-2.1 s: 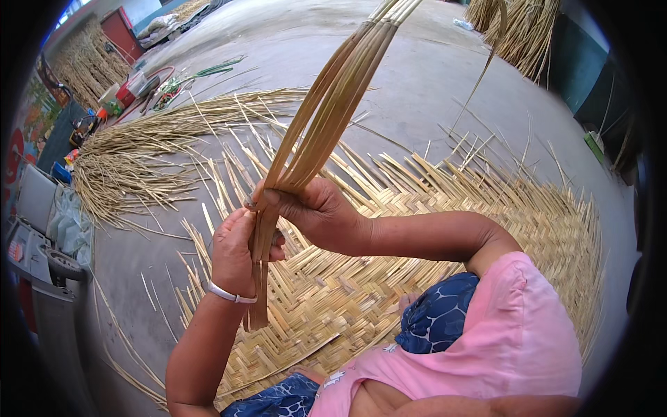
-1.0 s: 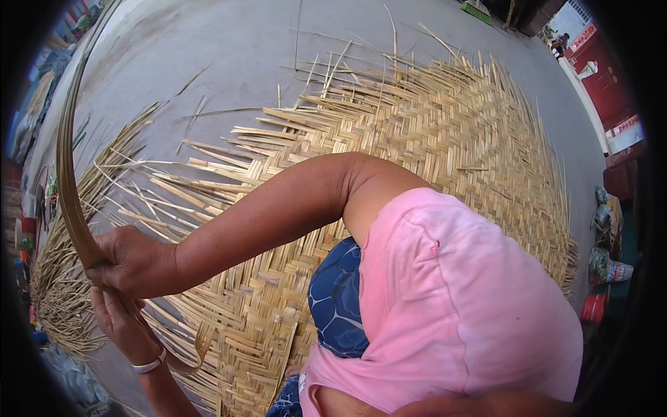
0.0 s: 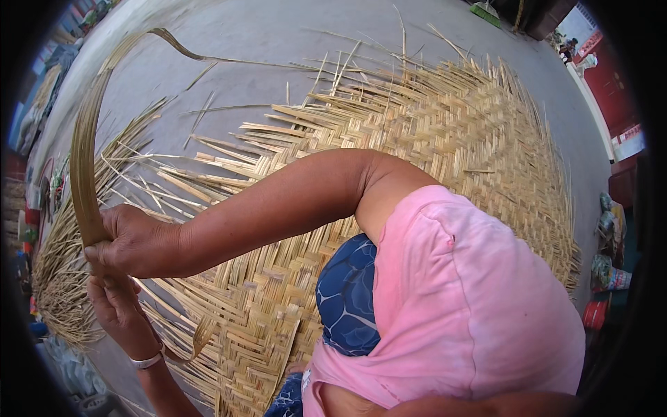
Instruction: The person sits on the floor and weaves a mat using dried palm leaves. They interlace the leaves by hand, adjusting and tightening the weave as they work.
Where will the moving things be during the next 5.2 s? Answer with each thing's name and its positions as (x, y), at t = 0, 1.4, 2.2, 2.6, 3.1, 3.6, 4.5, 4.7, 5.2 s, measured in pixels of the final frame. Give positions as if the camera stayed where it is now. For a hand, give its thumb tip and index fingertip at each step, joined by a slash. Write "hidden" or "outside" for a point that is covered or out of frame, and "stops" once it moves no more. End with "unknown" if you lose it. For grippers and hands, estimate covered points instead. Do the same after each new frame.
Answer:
long tapered dried palm leaf: (83, 156) (61, 199) (116, 216) (119, 215) (114, 211) (107, 210) (162, 205) (169, 200) (169, 187)
left hand: (105, 279)/(110, 270) (104, 276)/(115, 263) (150, 281)/(150, 268) (137, 280)/(148, 275) (106, 269)/(119, 268) (115, 283)/(125, 276) (183, 304)/(178, 300) (167, 303)/(166, 301) (149, 287)/(158, 288)
right hand: (93, 259)/(95, 266) (78, 268)/(77, 268) (113, 238)/(119, 239) (113, 242)/(120, 242) (106, 279)/(106, 281) (100, 243)/(106, 257) (191, 284)/(189, 278) (182, 284)/(178, 280) (165, 278)/(161, 275)

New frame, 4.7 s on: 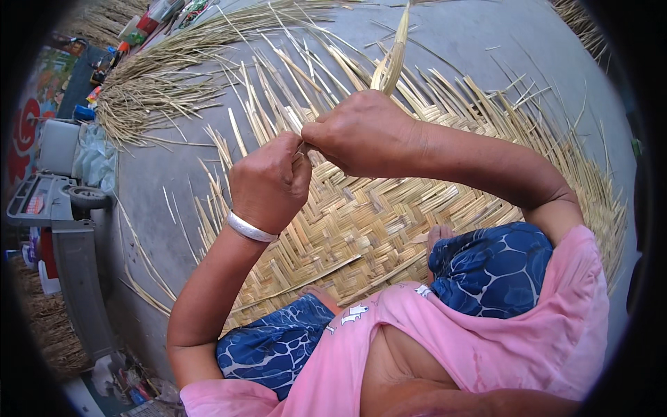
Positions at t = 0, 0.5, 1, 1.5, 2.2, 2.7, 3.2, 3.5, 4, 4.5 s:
long tapered dried palm leaf: (390, 68) (399, 59) (410, 85) (416, 77) (419, 78) (416, 76) (417, 65) (403, 78) (398, 76) (405, 84)
left hand: (300, 148)/(300, 146) (290, 121)/(297, 130) (304, 157)/(302, 151) (306, 150)/(304, 142) (307, 140)/(305, 133) (304, 153)/(297, 153) (302, 137)/(306, 144) (307, 150)/(301, 150) (299, 135)/(299, 127) (302, 149)/(303, 141)
right hand: (328, 145)/(327, 137) (317, 126)/(318, 120) (331, 150)/(332, 143) (324, 143)/(331, 138) (317, 134)/(323, 141) (323, 151)/(328, 144) (323, 139)/(328, 132) (331, 145)/(331, 135) (315, 127)/(318, 124) (318, 144)/(319, 147)

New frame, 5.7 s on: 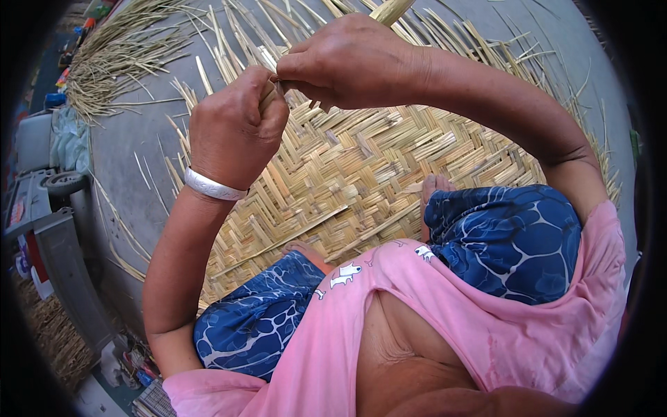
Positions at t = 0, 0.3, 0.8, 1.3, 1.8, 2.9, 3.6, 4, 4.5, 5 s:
long tapered dried palm leaf: (392, 10) (398, 10) (391, 13) (405, 11) (390, 15) (395, 18) (394, 22) (401, 25) (408, 31) (390, 23)
left hand: (276, 92)/(270, 91) (273, 79)/(275, 90) (284, 90)/(282, 93) (277, 82)/(279, 86) (274, 86)/(279, 91) (275, 82)/(278, 88) (285, 94)/(277, 88) (278, 82)/(275, 75) (286, 98)/(280, 93) (276, 84)/(273, 84)
right hand: (305, 82)/(297, 74) (307, 78)/(308, 69) (310, 85)/(299, 77) (313, 77)/(307, 64) (309, 82)/(309, 71) (306, 81)/(298, 68) (309, 82)/(315, 75) (293, 74)/(298, 79) (304, 90)/(303, 95) (301, 83)/(291, 77)

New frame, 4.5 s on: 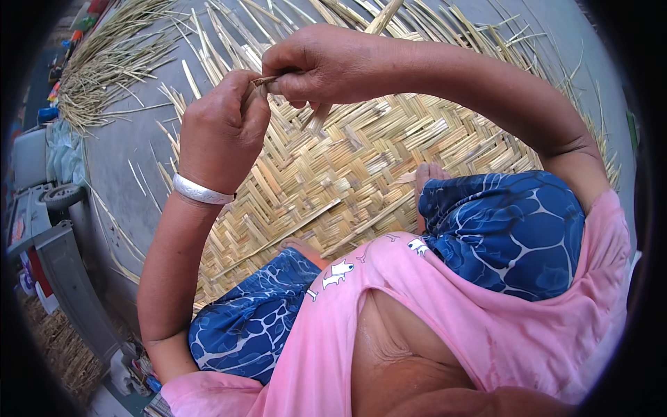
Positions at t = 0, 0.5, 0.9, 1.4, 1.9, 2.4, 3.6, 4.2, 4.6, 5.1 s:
long tapered dried palm leaf: (384, 17) (364, 10) (289, 88) (366, 9) (293, 92) (282, 95) (321, 91) stops
wide split palm leaf strip: hidden hidden hidden hidden hidden hidden (184, 209) (203, 187) (206, 188) (195, 192)
left hand: (261, 96)/(255, 92) (250, 83)/(247, 84) (226, 67)/(236, 70) (271, 98)/(273, 101) (249, 70)/(247, 74) (234, 72)/(238, 74) (107, 222)/(112, 226) (153, 212)/(161, 215) (173, 208)/(179, 210) (184, 198)/(191, 195)
right hand: (279, 87)/(279, 92) (275, 80)/(264, 75) (261, 64)/(266, 56) (278, 87)/(282, 82) (268, 62)/(282, 59) (264, 62)/(268, 55) outside/(262, 374) (262, 407)/(262, 389) (265, 400)/(272, 377) (242, 142)/(233, 127)

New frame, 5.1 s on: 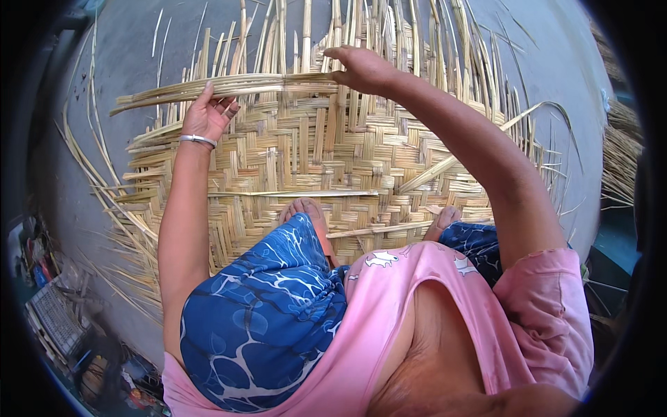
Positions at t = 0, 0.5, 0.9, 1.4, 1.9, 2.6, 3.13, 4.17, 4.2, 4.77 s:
wide split palm leaf strip: (229, 85) (244, 47) (317, 13) (269, 26) (231, 84) (218, 95) (209, 94) (223, 90) stops
narrow dried palm strip: (306, 47) (306, 47) (305, 42) (295, 40) (305, 53) (305, 53) (286, 55) (280, 50) (279, 50) (286, 53)
left hand: (208, 83)/(217, 86) (252, 55)/(262, 64) (305, 68)/(300, 63) (294, 55)/(299, 52) (250, 101)/(248, 97) (211, 96)/(212, 88) (201, 101)/(206, 91) (289, 112)/(285, 124) stops
right hand: (329, 77)/(326, 56) (316, 87)/(324, 85) (327, 79)/(333, 78) (316, 91)/(317, 85) (317, 92)/(321, 87) (322, 88)/(321, 89) (283, 63)/(292, 55) (287, 68)/(288, 61) (286, 69)/(286, 62) (282, 76)/(284, 73)

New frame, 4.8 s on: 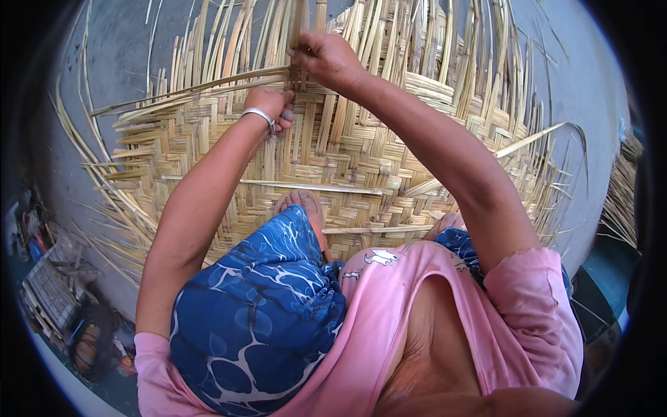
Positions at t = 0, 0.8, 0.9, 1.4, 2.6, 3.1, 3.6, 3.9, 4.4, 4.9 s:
wide split palm leaf strip: (214, 83) (214, 83) (214, 83) (214, 83) (214, 83) (214, 83) (237, 68) (230, 68) (195, 69) (157, 89)
narrow dried palm strip: (298, 26) (302, 23) (303, 24) (310, 39) (305, 48) (304, 52) (292, 48) (292, 43) (292, 38) (262, 45)
left hand: (293, 92)/(289, 105) (295, 90)/(289, 102) (295, 90)/(288, 103) (291, 94)/(288, 104) (292, 89)/(288, 86) (292, 93)/(287, 90) (288, 82)/(286, 85) (290, 82)/(286, 82) (265, 66)/(262, 46) (256, 69)/(257, 57)
right hand: (291, 53)/(294, 48) (291, 45)/(295, 39) (293, 47)/(296, 41) (283, 68)/(287, 64) (302, 55)/(305, 56) (302, 53)/(307, 51) (294, 61)/(295, 59) (289, 65)/(296, 68) (296, 55)/(290, 56) (283, 70)/(283, 64)

